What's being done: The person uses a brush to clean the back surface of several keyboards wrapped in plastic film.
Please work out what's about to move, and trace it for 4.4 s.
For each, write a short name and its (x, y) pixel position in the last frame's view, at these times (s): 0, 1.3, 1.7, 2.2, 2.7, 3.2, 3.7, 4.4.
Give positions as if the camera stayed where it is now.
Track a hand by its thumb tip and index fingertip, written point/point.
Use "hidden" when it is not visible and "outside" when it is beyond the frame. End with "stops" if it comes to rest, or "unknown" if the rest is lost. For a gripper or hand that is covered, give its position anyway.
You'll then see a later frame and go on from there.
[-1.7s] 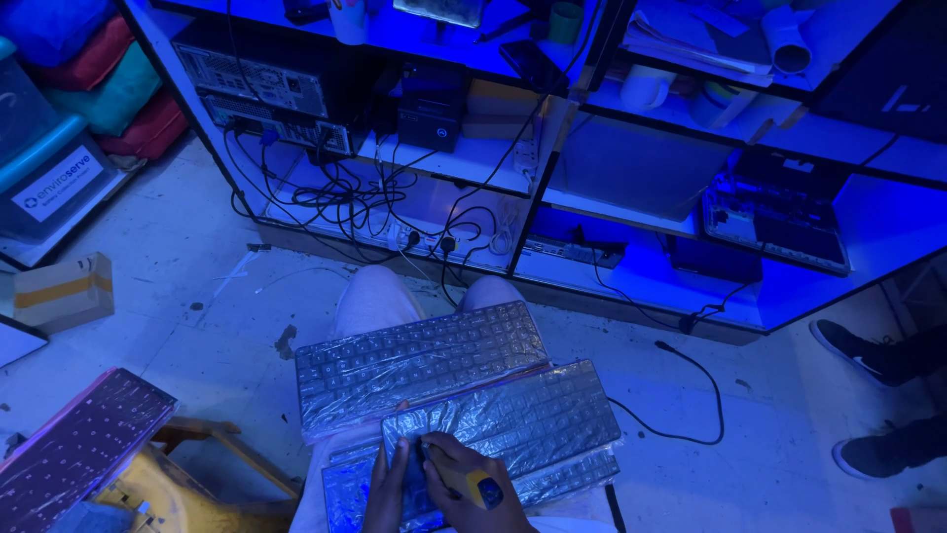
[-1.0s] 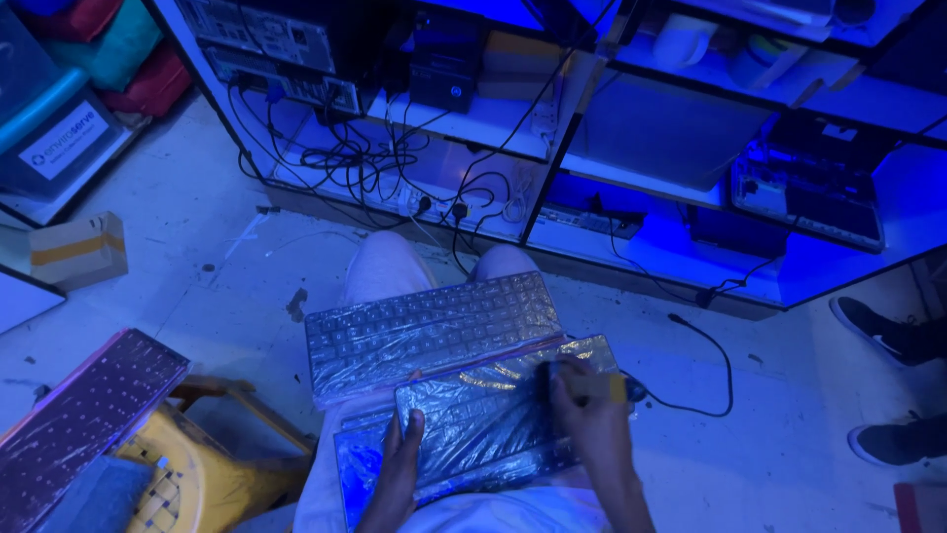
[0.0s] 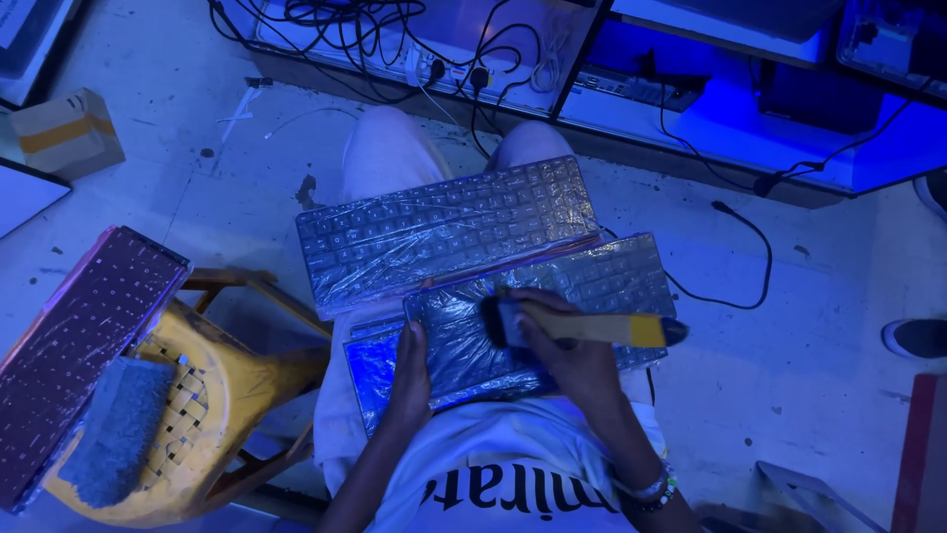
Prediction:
brush with yellow-banded handle: (580, 326) (448, 372) (617, 279) (613, 305) (526, 366) (617, 327) (563, 351) (462, 418)
left hand: (416, 325)/(433, 290) (405, 329)/(438, 297) (449, 334)/(436, 289) (444, 331)/(435, 290) (403, 326)/(428, 290) stops
right hand: (519, 327)/(514, 305) (435, 361)/(413, 331) (589, 290)/(564, 261) (599, 283)/(603, 271) (498, 354)/(492, 333) (584, 308)/(581, 292) (540, 337)/(535, 315) (465, 416)/(455, 374)

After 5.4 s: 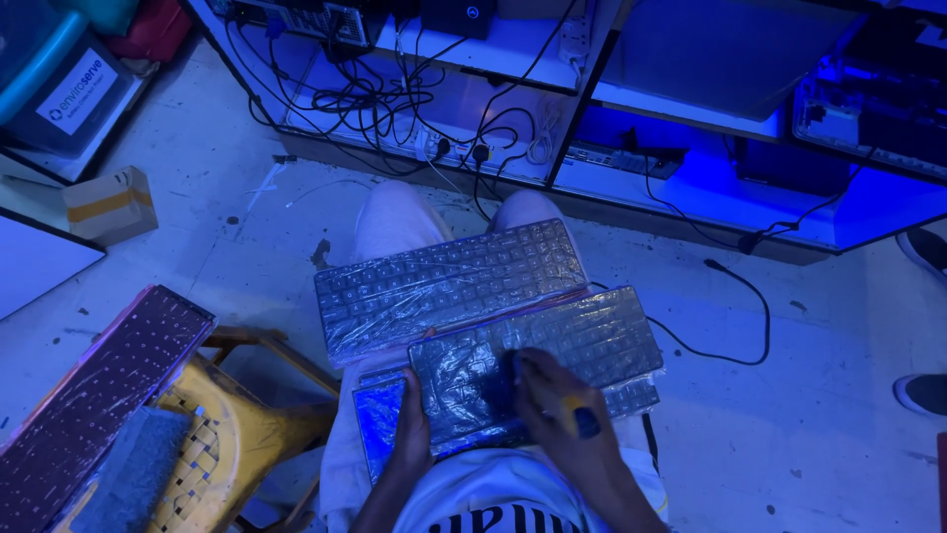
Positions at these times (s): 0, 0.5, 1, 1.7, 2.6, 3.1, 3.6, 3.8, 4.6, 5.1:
brush with yellow-banded handle: (545, 395) (586, 392) (747, 359) (753, 364) (726, 363) (726, 366) (720, 365) (719, 367) (657, 357) (638, 379)
dark plastic-wrapped keyboard: (536, 366) (536, 367) (536, 366) (430, 252) (437, 280) (428, 281) stops
left hand: (407, 372)/(435, 337) (408, 371)/(435, 337) (432, 372)/(435, 337) (293, 272)/(311, 243) (336, 294)/(312, 289) (321, 296)/(301, 285) (401, 306)/(360, 260) (440, 329)/(389, 258) (523, 458)/(502, 363) (529, 453)/(490, 353)
right hand: (524, 396)/(517, 373) (539, 404)/(527, 374) (718, 369)/(727, 348) (723, 372)/(730, 352) (694, 374)/(698, 350) (696, 374)/(700, 353) (692, 374)/(694, 352) (690, 374)/(691, 353) (624, 372)/(617, 350) (611, 400)/(594, 381)

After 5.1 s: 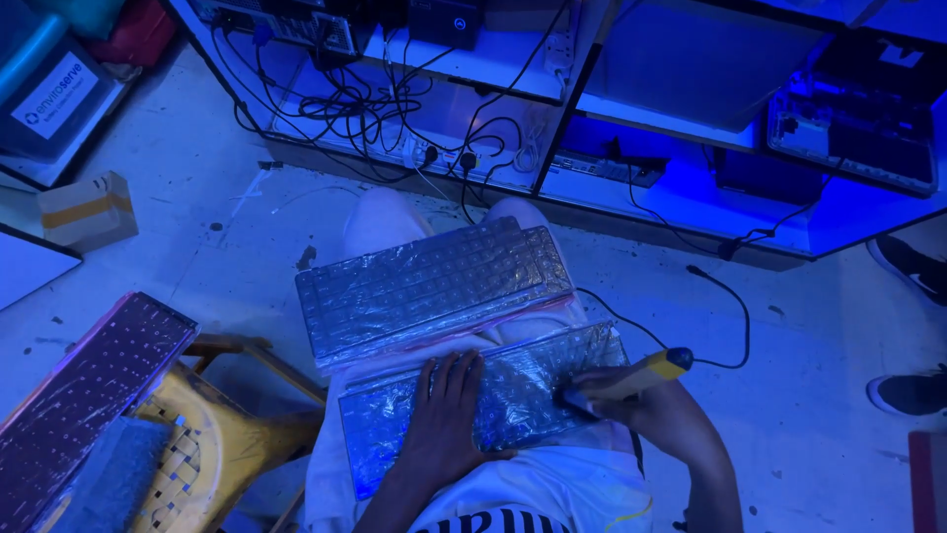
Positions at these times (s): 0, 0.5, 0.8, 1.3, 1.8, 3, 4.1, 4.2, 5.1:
brush with yellow-banded handle: (623, 382) (642, 382) (657, 381) (701, 405) (668, 343) (353, 444) (298, 452) (298, 506) (327, 449)
left hand: (516, 458)/(477, 359) (514, 457)/(479, 360) (516, 459)/(479, 359) (517, 460)/(478, 361) (515, 461)/(479, 363) (399, 482)/(317, 411) (386, 470)/(320, 407) stops
right hand: (597, 404)/(580, 385) (614, 398)/(585, 371) (624, 394)/(600, 371) (656, 424)/(637, 401) (624, 352)/(625, 334) (381, 453)/(353, 396) (323, 453)/(300, 462) (314, 497)/(303, 499) (361, 428)/(338, 451)

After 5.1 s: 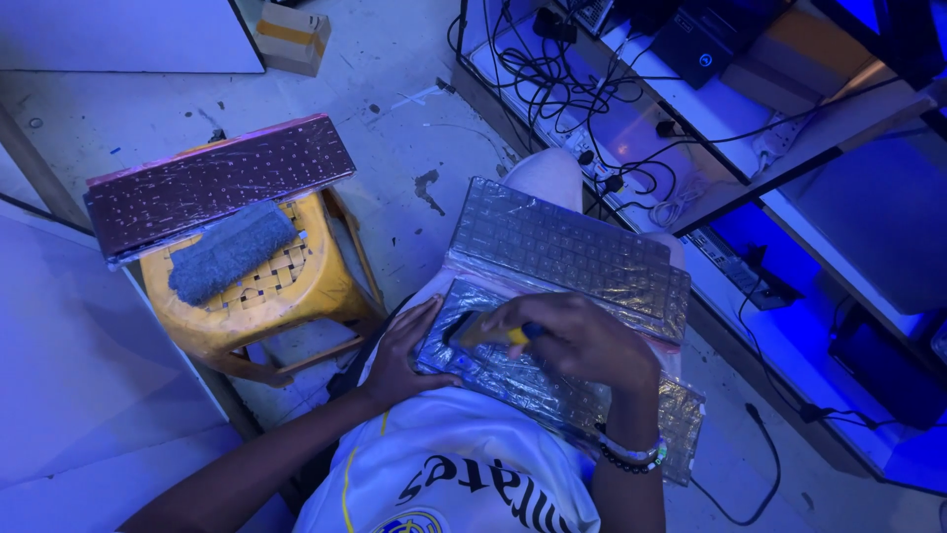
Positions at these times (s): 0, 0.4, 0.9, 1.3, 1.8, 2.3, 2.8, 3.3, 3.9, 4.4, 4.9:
brush with yellow-banded handle: (493, 332) (511, 331) (545, 324) (560, 325) (558, 329) (513, 338) (567, 385) (483, 353) (577, 380) (691, 417) (522, 356)
right hand: (526, 333)/(506, 339) (543, 337)/(523, 339) (572, 332)/(561, 332) (591, 335)/(576, 330) (596, 330)/(578, 329) (546, 339)/(530, 348) (583, 404)/(570, 395) (501, 360)/(484, 365) (607, 405)/(595, 389) (716, 439)/(696, 422) (521, 383)/(526, 365)

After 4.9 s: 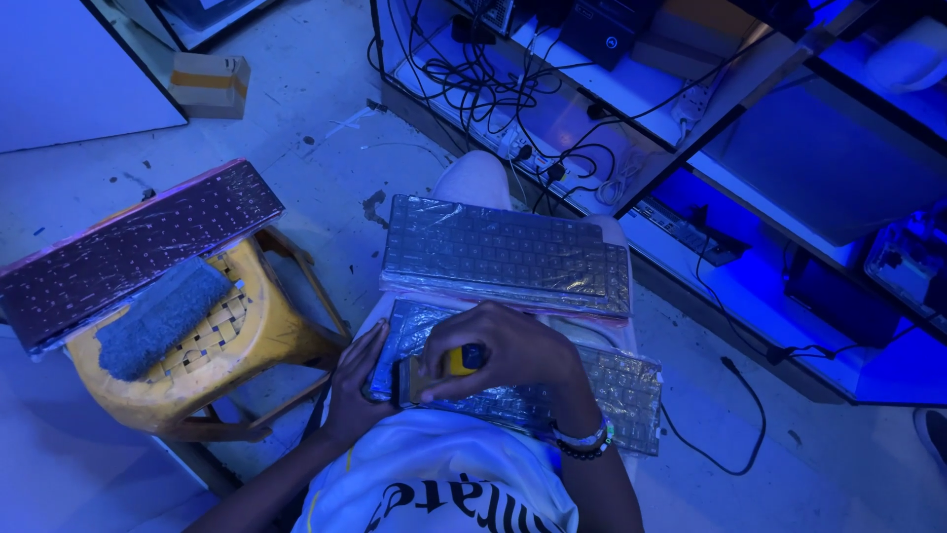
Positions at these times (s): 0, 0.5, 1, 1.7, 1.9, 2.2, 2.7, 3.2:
brush with yellow-banded handle: (436, 372) (531, 365) (487, 343) (626, 339) (597, 337) (456, 351) (571, 330) (605, 344)
right hand: (439, 399)/(442, 380) (554, 369)/(551, 363) (486, 350)/(492, 347) (606, 315)/(631, 332) (573, 321)/(596, 336) (437, 369)/(439, 354) (561, 333)/(565, 324) (584, 351)/(601, 334)

